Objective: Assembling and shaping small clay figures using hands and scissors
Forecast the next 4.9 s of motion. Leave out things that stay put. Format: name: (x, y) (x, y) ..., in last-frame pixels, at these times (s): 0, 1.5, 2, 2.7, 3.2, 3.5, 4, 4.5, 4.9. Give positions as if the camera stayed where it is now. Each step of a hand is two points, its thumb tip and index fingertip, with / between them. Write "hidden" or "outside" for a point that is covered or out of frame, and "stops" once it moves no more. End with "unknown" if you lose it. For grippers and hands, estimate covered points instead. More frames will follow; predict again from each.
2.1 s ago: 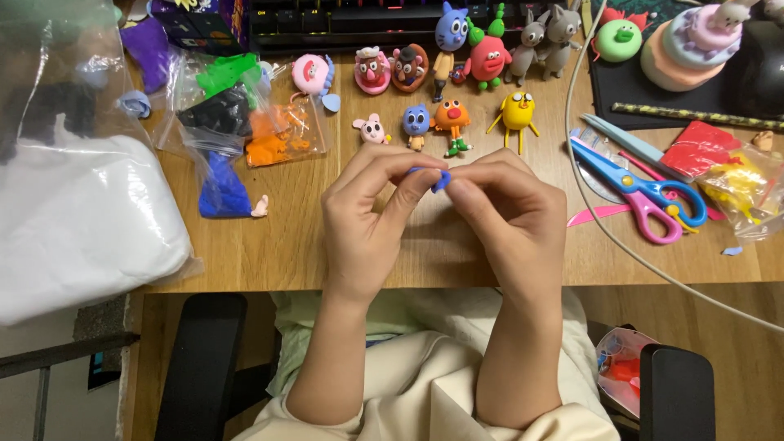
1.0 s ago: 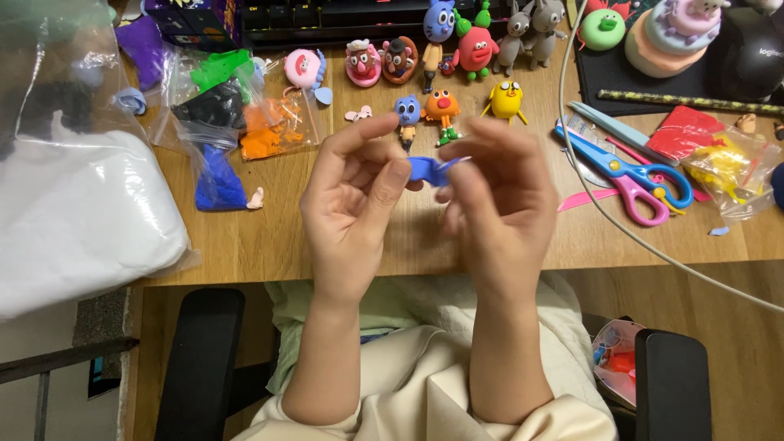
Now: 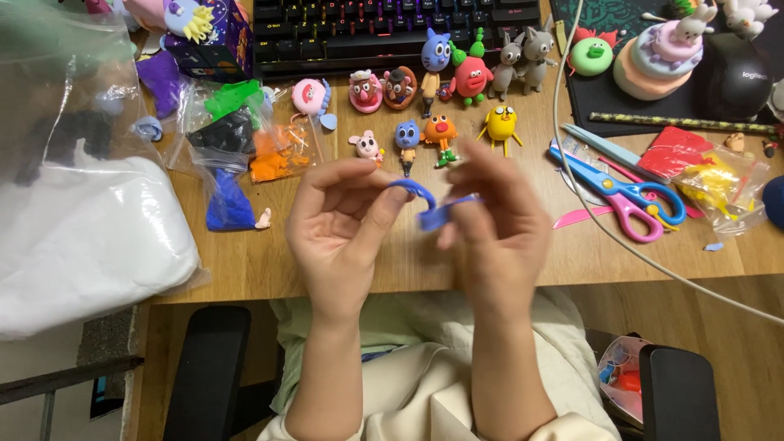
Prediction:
small lump of blue clay: (428, 206) (418, 176) (424, 184) (479, 198) (473, 191) (476, 167) (471, 196) (485, 195) (483, 173)
large plastic bag of white clay: (88, 214) (88, 214) (88, 214) (42, 224) outside outside outside outside (7, 239)
left hand: (399, 193)/(372, 171) (404, 175)/(386, 150) (414, 189)/(402, 156) (80, 256)/outside outside outside outside outside outside
right hand: (460, 197)/(467, 149) (469, 183)/(431, 168) (434, 195)/(421, 156) (464, 197)/(453, 204) (488, 178)/(465, 178) (471, 181)/(478, 115) (445, 186)/(464, 187) (504, 190)/(460, 230) (493, 192)/(443, 162)

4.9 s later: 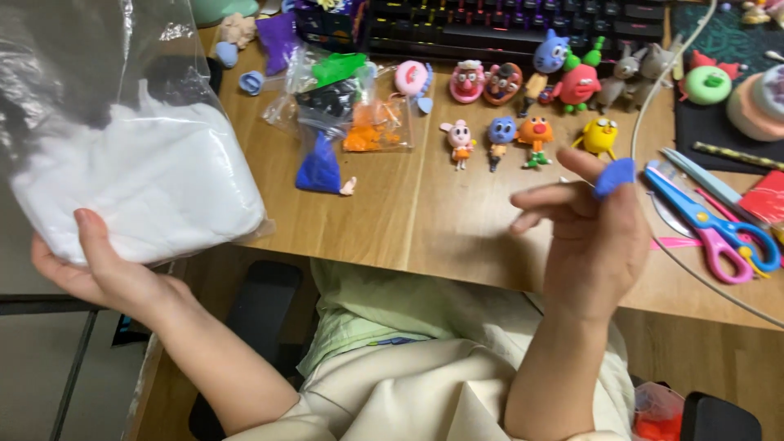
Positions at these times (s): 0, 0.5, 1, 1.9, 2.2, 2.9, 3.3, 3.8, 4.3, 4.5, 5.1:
small lump of blue clay: (614, 178) (598, 194) (596, 188) (481, 187) (497, 200) (536, 193) (539, 203) (515, 207) (499, 243) (497, 249) (477, 227)
large plastic bag of white clay: (137, 159) (168, 154) (176, 161) stops
left hand: (84, 214)/(45, 222) (90, 224)/(61, 198) unknown
right hand: (626, 197)/(565, 161) (563, 201)/(538, 176) (588, 192)/(520, 191) (521, 217)/(480, 198) (490, 214)/(496, 172) (528, 193)/(508, 173) (536, 200)/(504, 172) (504, 211)/(487, 177) (507, 207)/(485, 262) (509, 212)/(496, 267) (469, 233)/(472, 212)

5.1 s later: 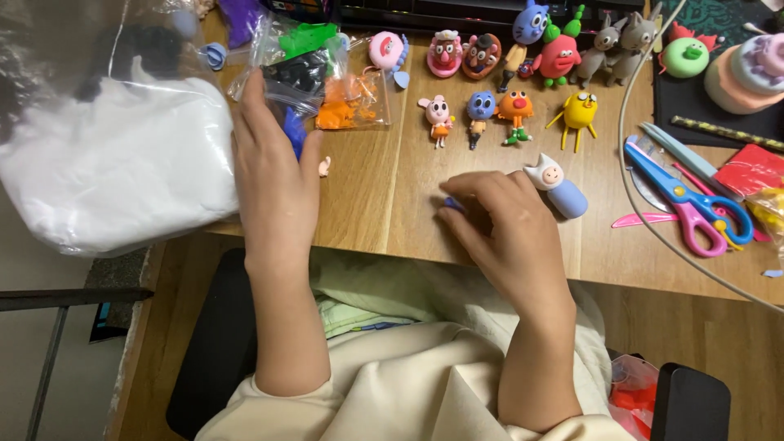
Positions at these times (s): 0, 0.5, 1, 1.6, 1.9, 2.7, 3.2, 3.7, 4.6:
small lump of blue clay: (452, 203) (443, 215) (443, 215) (443, 215) (438, 216) (441, 209) (435, 210) (430, 212) (427, 223)
large plastic bag of white clay: (120, 145) (120, 145) (120, 145) (120, 145) (120, 145) (120, 145) (134, 138) (112, 144) (114, 274)
small plastic bag of blue clay: (293, 127) (371, 176) (457, 218) (302, 129) (294, 85) (280, 126) stops
left hand: (314, 131)/(258, 71) (382, 185)/(372, 116) (466, 220)/(484, 170) (314, 124)/(286, 51) (277, 111)/(277, 36) (230, 173)/(149, 90) (91, 199)/(50, 208) (80, 214)/(35, 231) outside
right hand: (445, 210)/(448, 189) (501, 191)/(489, 188) (458, 220)/(462, 203) (507, 190)/(511, 173) (445, 223)/(459, 213) (439, 256)/(454, 199) (380, 292)/(414, 207) (392, 292)/(425, 214) (424, 269)/(397, 248)

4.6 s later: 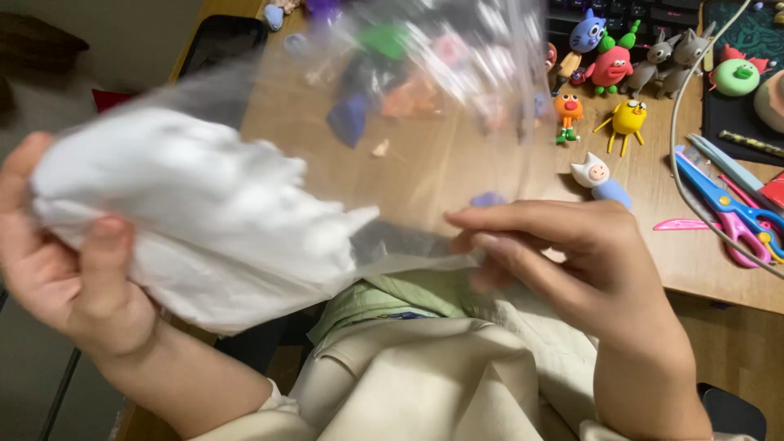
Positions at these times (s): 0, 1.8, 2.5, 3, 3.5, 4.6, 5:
small lump of blue clay: (488, 200) (488, 200) (483, 199) (478, 201) (490, 197) (605, 131) (563, 144)
large plastic bag of white clay: (227, 208) (146, 134) (182, 102) (174, 102) (220, 92) stops
left hand: (104, 214)/(29, 149) (41, 170)/(44, 132) (107, 144)/(86, 127) (109, 164)/(91, 145) (229, 216)/(204, 191) (579, 151)/(583, 95) (543, 143)/(547, 99)
right hand: (491, 232)/(469, 210) (513, 202)/(511, 166) (491, 211)/(492, 182) (485, 209)/(492, 197) (494, 207)/(515, 185) (590, 136)/(593, 129) (570, 165)/(584, 128)

